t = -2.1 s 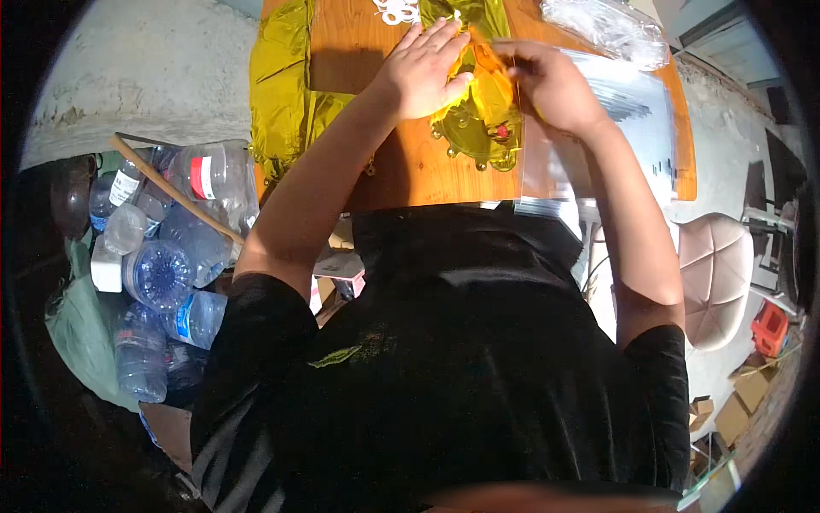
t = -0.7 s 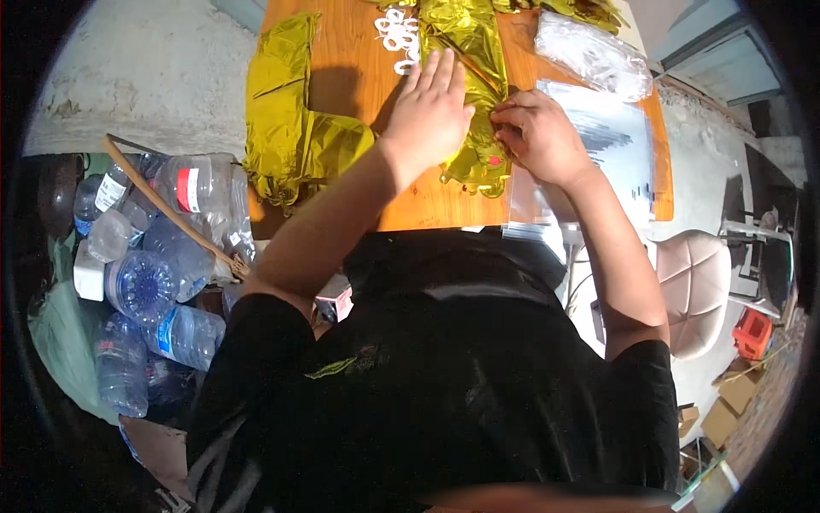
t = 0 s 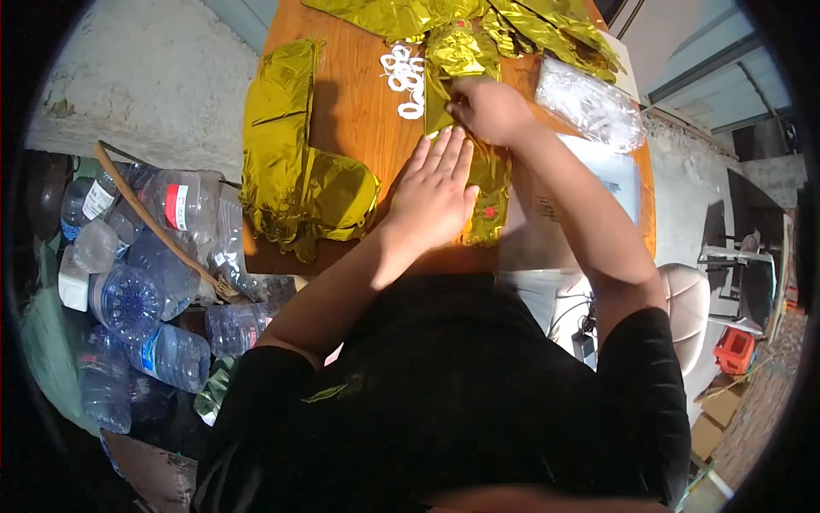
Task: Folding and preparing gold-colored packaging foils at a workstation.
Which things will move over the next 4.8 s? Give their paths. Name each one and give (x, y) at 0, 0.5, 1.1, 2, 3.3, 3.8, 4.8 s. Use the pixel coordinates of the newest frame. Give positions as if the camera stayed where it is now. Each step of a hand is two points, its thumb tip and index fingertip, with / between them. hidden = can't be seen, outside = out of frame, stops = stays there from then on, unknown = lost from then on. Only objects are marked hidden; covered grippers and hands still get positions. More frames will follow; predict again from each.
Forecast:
gold foil balloon: (471, 139) (464, 126) (469, 129) (477, 133) (468, 131) (489, 179) (464, 186)
beige cardboard sheet: (620, 62) (621, 65) (621, 67) (643, 80) (577, 66) (460, 94) (473, 105)
left hand: (473, 188)/(462, 146) (470, 193)/(464, 146) (472, 191)/(465, 144) (476, 186)/(468, 142) (471, 182)/(463, 139) (476, 182)/(465, 139) (434, 108)/(462, 86)
right hand: (456, 105)/(461, 98) (578, 3)/(589, 5) (626, 73)/(623, 73) (647, 77)/(645, 80) (614, 91)/(623, 107) (493, 108)/(509, 91) (493, 119)/(519, 85)

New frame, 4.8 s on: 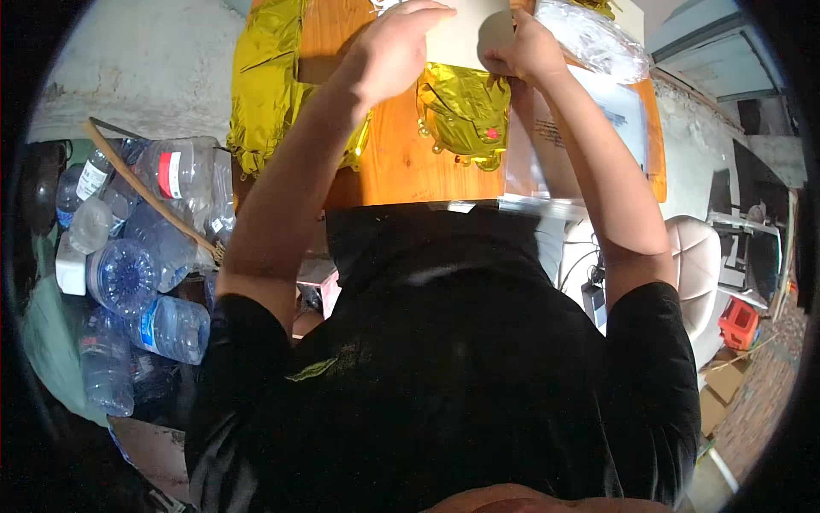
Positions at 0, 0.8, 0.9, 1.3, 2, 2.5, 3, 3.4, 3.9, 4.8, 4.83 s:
gold foil balloon: (464, 105) (464, 105) (464, 105) (456, 102) (473, 55) (463, 35) (463, 38) (475, 38) (462, 24) (460, 24) (445, 23)
beige cardboard sheet: (464, 31) (461, 29) (465, 31) (466, 39) (419, 14) (419, 14) (416, 18) (413, 21) (410, 24) (420, 0) outside
left hand: (423, 33)/(451, 11) (424, 59)/(447, 51) (422, 58)/(442, 53) (427, 55)/(449, 51) (439, 62)/(433, 56) (434, 61)/(431, 54) (430, 55)/(417, 55) (447, 21)/outside (489, 92)/(476, 45) stops
right hand: (487, 52)/(512, 20) (488, 58)/(503, 19) (481, 114)/(477, 67) (488, 153)/(479, 128) (508, 35)/(504, 42) outside (508, 59)/(516, 5) (499, 51)/(508, 15) (494, 36)/(496, 3) outside outside

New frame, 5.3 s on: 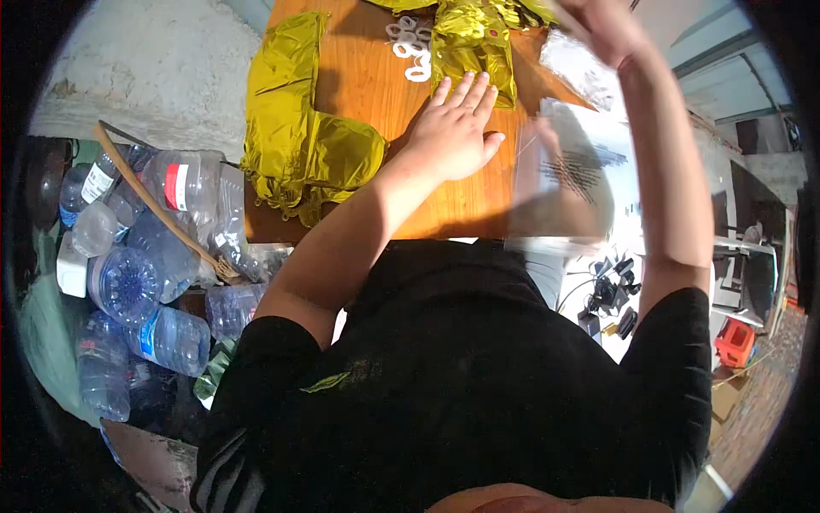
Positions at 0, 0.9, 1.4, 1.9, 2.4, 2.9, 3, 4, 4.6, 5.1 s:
gold foil balloon: (471, 51) (483, 48) (474, 127) (480, 111) (483, 74) (472, 138) (490, 181) (472, 117) (477, 121) (479, 119)
beige cardboard sheet: (566, 15) (638, 91) (638, 130) (459, 200) (460, 131) (500, 67) (486, 127) (446, 210) stops
left hand: (502, 132)/(494, 85) (479, 97)/(477, 98) (465, 200)/(468, 189) (469, 211)/(479, 191) (467, 241)/(471, 196) (464, 242)/(468, 196) (467, 244)/(471, 199) (426, 192)/(470, 187) (421, 179)/(460, 167) (422, 171)/(463, 166)
right hand: (573, 1)/(563, 3) (672, 123)/(664, 108) (659, 146)/(654, 128) (513, 163)/(507, 160) (499, 104)/(498, 91) (534, 45)/(532, 61) (539, 88)/(530, 87) (497, 160)/(500, 143) (454, 84)/(466, 77) (447, 70)/(474, 69)

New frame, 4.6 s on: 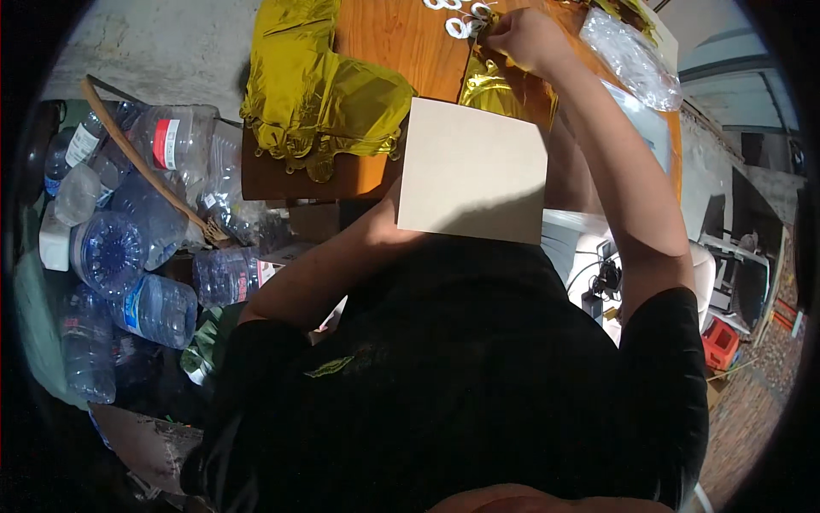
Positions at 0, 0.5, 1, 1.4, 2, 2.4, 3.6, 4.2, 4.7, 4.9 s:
gold foil balloon: (505, 85) (507, 82) (507, 80) (501, 79) (519, 58) (525, 60) (525, 60) (508, 53) (492, 50) (528, 58)
beige cardboard sheet: (471, 169) (471, 169) (471, 169) (471, 169) (494, 131) (498, 122) (501, 134) (508, 134) (514, 135) (517, 135)
left hand: (454, 135)/(494, 127) (450, 128)/(497, 127) (477, 158)/(502, 134) (462, 131)/(504, 135) (481, 206)/(479, 178) (471, 197)/(498, 175) (491, 156)/(498, 123) unknown
right hand: (486, 43)/(497, 38) (480, 28)/(507, 31) (482, 44)/(489, 36) (502, 56)/(506, 45) (512, 207)/(511, 129) (520, 176)/(514, 121) (515, 153)/(517, 129) (545, 46)/(562, 49) (508, 45)/(527, 45) (545, 63)/(538, 40)

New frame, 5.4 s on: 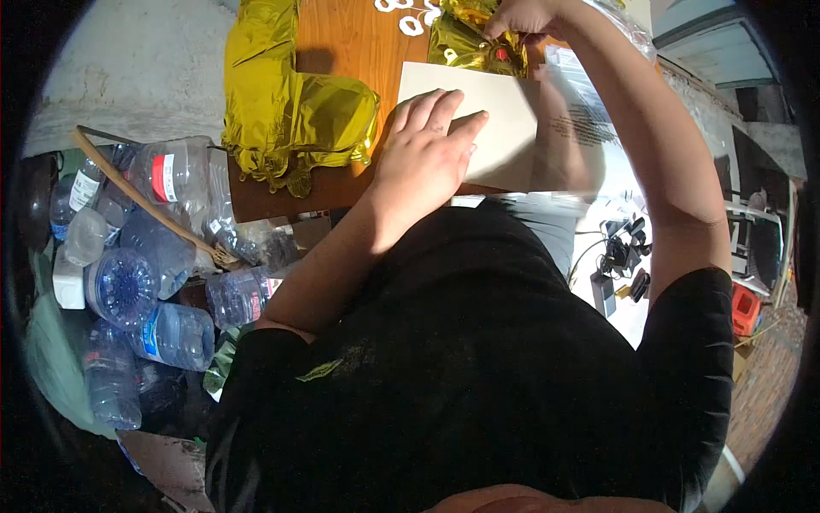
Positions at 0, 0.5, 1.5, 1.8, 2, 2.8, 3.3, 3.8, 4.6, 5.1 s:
gold foil balloon: (474, 38) (478, 40) (489, 38) (480, 65) (471, 103) (484, 123) (486, 117) (490, 115) (489, 117) (481, 107)
beige cardboard sheet: (469, 126) (470, 126) (472, 125) (473, 130) (474, 155) (459, 169) (459, 169) (495, 173) (604, 152) (604, 152)
left hand: (468, 146)/(486, 116) (470, 147)/(485, 118) (472, 147)/(489, 117) (470, 146)/(485, 116) (466, 152)/(456, 137) (471, 114)/(474, 69) (471, 117)/(476, 70) (472, 115)/(477, 69) (467, 114)/(474, 69) (461, 101)/(474, 53)
right hand: (485, 42)/(490, 36) (509, 39)/(520, 48) (513, 45)/(507, 24) (529, 85)/(508, 66) (518, 129)/(502, 101) (509, 151)/(489, 109) (518, 139)/(520, 97) (540, 209)/(523, 187) (535, 162)/(545, 142) (490, 154)/(487, 134)

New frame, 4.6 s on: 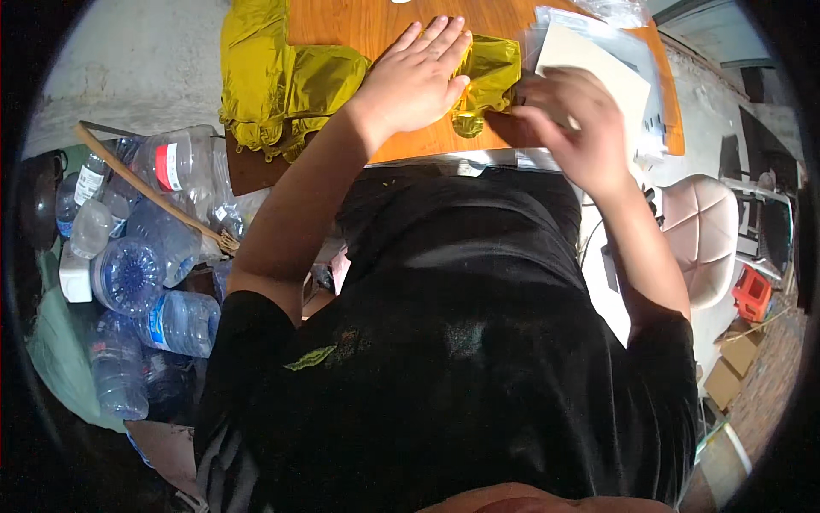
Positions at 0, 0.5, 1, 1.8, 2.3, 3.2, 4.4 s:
gold foil balloon: (482, 77) (471, 64) (464, 67) (463, 73) (456, 78) (449, 58) (456, 45)
left hand: (460, 74)/(463, 31) (450, 59)/(459, 12) (437, 101)/(451, 73) (431, 44)/(437, 21) (429, 53)/(420, 35) (393, 45)/(411, 19) (417, 4)/outside
right hand: (529, 112)/(537, 90) (484, 110)/(480, 91) (483, 112)/(482, 87) (502, 52)/(497, 26) (497, 36)/(485, 16) (509, 38)/(508, 28) (496, 3)/(506, 11)

